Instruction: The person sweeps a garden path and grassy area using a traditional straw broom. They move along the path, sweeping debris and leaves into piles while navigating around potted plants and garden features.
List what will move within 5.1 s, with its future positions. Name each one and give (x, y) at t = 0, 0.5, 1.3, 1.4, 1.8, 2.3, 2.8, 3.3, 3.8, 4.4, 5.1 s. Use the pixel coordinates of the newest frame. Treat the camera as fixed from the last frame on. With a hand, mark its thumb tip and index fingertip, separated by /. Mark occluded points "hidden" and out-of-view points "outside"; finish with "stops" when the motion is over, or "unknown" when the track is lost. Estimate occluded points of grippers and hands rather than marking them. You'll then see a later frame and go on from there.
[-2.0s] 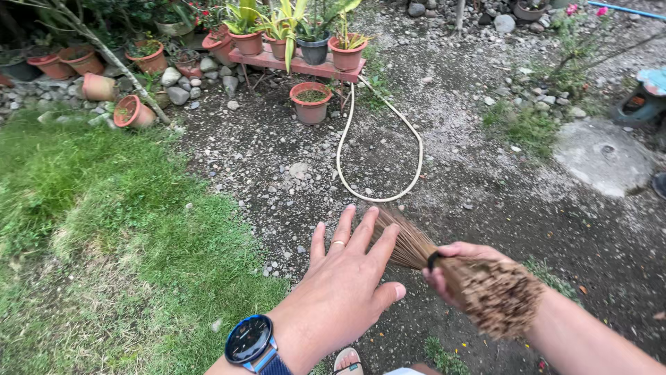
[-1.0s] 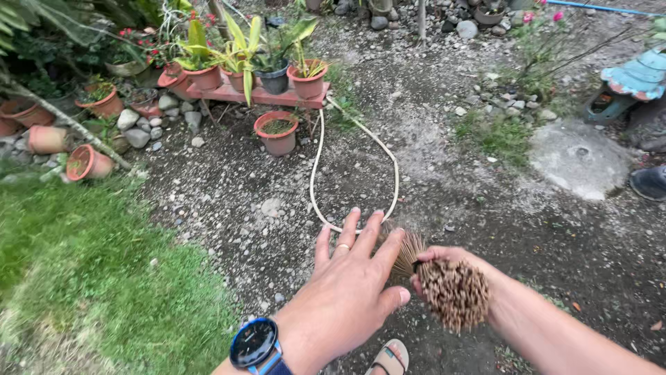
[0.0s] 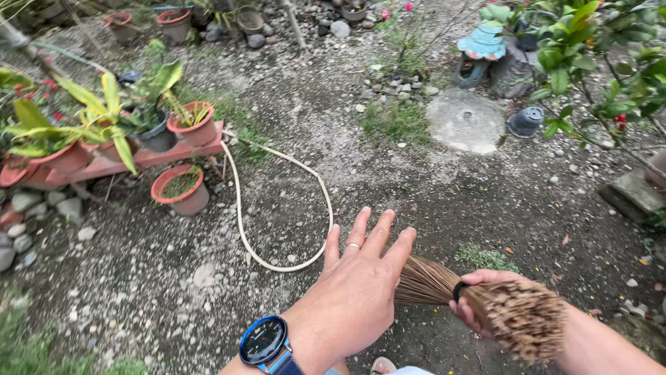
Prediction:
straw stick broom: (479, 300) (510, 272) (515, 307) (524, 312) (573, 332) (614, 352) (621, 325) (617, 297) (567, 265) (530, 279) (415, 208)
left hand: (382, 287)/(404, 231) (403, 227)/(443, 187) (421, 217)/(490, 197) (431, 217)/(494, 196) (497, 234)/(553, 206) (565, 239)/(615, 212) (578, 242)/(620, 208) (562, 235)/(596, 200) (541, 230)/(576, 191) (491, 226)/(510, 183) (372, 167)/(392, 130)
right hand: (466, 283)/(452, 299) (510, 235)/(497, 244) (535, 294)/(522, 267) (547, 294)/(533, 279) (564, 300)/(543, 304) (617, 325)/(602, 333) (624, 311)/(611, 315) (620, 271)/(593, 276) (557, 232)/(546, 243) (495, 247)/(489, 260) (388, 182)/(382, 190)

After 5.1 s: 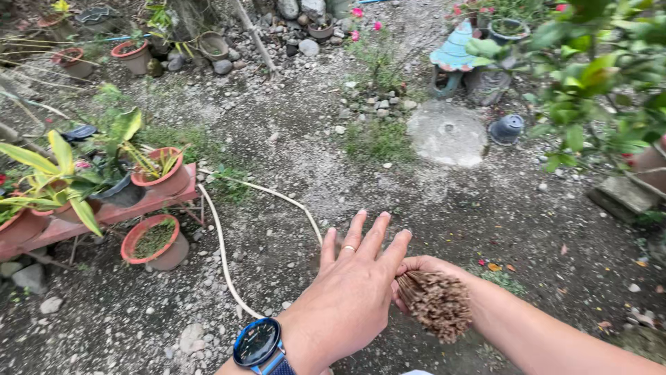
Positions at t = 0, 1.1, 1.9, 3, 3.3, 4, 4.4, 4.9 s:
straw stick broom: (429, 299) (343, 217) (360, 175) (392, 134) (401, 118) (378, 82) (371, 85) (403, 73)
left hand: (381, 291)/(400, 235) (240, 210)/(252, 170) (271, 148)/(275, 121) (336, 52)/(340, 47) (348, 34)/(356, 30) (331, 7)/(347, 8) (335, 6)/(351, 9) outside
right hand: (393, 266)/(387, 277) (331, 205)/(323, 219) (357, 156)/(350, 162) (384, 123)/(379, 129) (399, 107)/(387, 115) (380, 73)/(368, 81) (374, 73)/(368, 79) (405, 62)/(398, 67)

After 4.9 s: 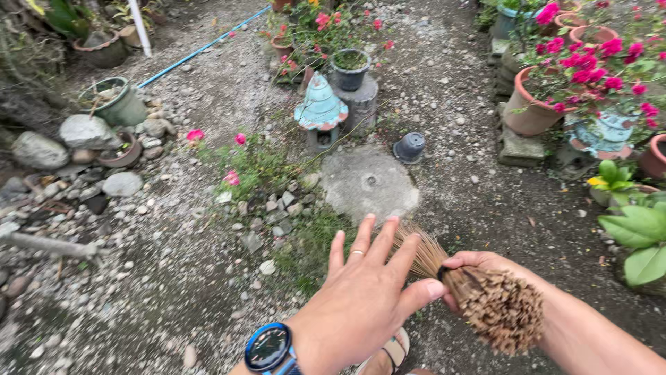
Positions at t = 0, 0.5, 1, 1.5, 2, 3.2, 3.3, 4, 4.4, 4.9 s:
straw stick broom: (473, 292) (499, 254) (556, 236) (517, 191) (518, 145) (520, 160) (530, 168) (557, 161) (555, 153) (547, 150)
left hand: (434, 289)/(408, 234) (486, 203)/(461, 164) (492, 174)/(514, 141) (462, 113)/(497, 90) (452, 83)/(489, 61) (491, 66)/(500, 64) (498, 67)/(504, 65) (561, 52)/(564, 51) (560, 56)/(561, 54) (570, 30)/(577, 30)
right hand: (447, 262)/(441, 275) (479, 228)/(472, 238) (552, 197)/(529, 199) (519, 169)/(498, 173) (519, 126)/(490, 130) (521, 144)/(501, 145) (534, 153)/(515, 154) (560, 146)/(542, 153) (556, 136)/(537, 138) (547, 136)/(542, 139)

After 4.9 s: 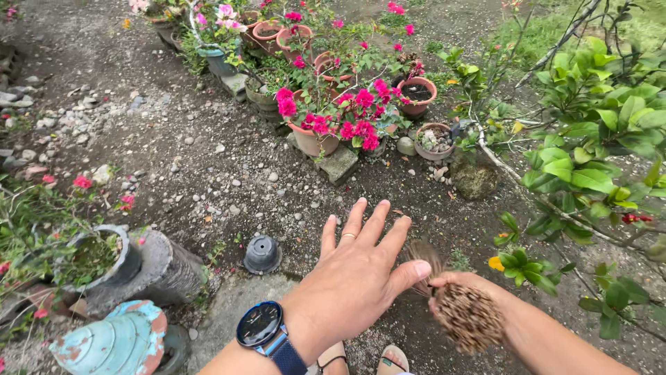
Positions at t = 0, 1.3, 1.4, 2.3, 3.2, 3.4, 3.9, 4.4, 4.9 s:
straw stick broom: (458, 304) (440, 239) (438, 236) (464, 179) (427, 161) (408, 163) (365, 171) (337, 187) (353, 206)
left hand: (424, 268)/(402, 218) (387, 183)/(378, 152) (391, 173)/(383, 144) (413, 102)/(401, 88) (383, 95)/(365, 85) (369, 104)/(351, 90) (316, 130)/(294, 116) (275, 166)/(249, 146) (244, 203)/(216, 175)
right hand: (435, 278)/(437, 289) (427, 213)/(421, 221) (425, 215)/(420, 224) (452, 165)/(445, 175) (415, 151)/(415, 160) (382, 153)/(382, 161) (344, 159)/(340, 171) (323, 170)/(320, 180) (344, 206)/(350, 221)

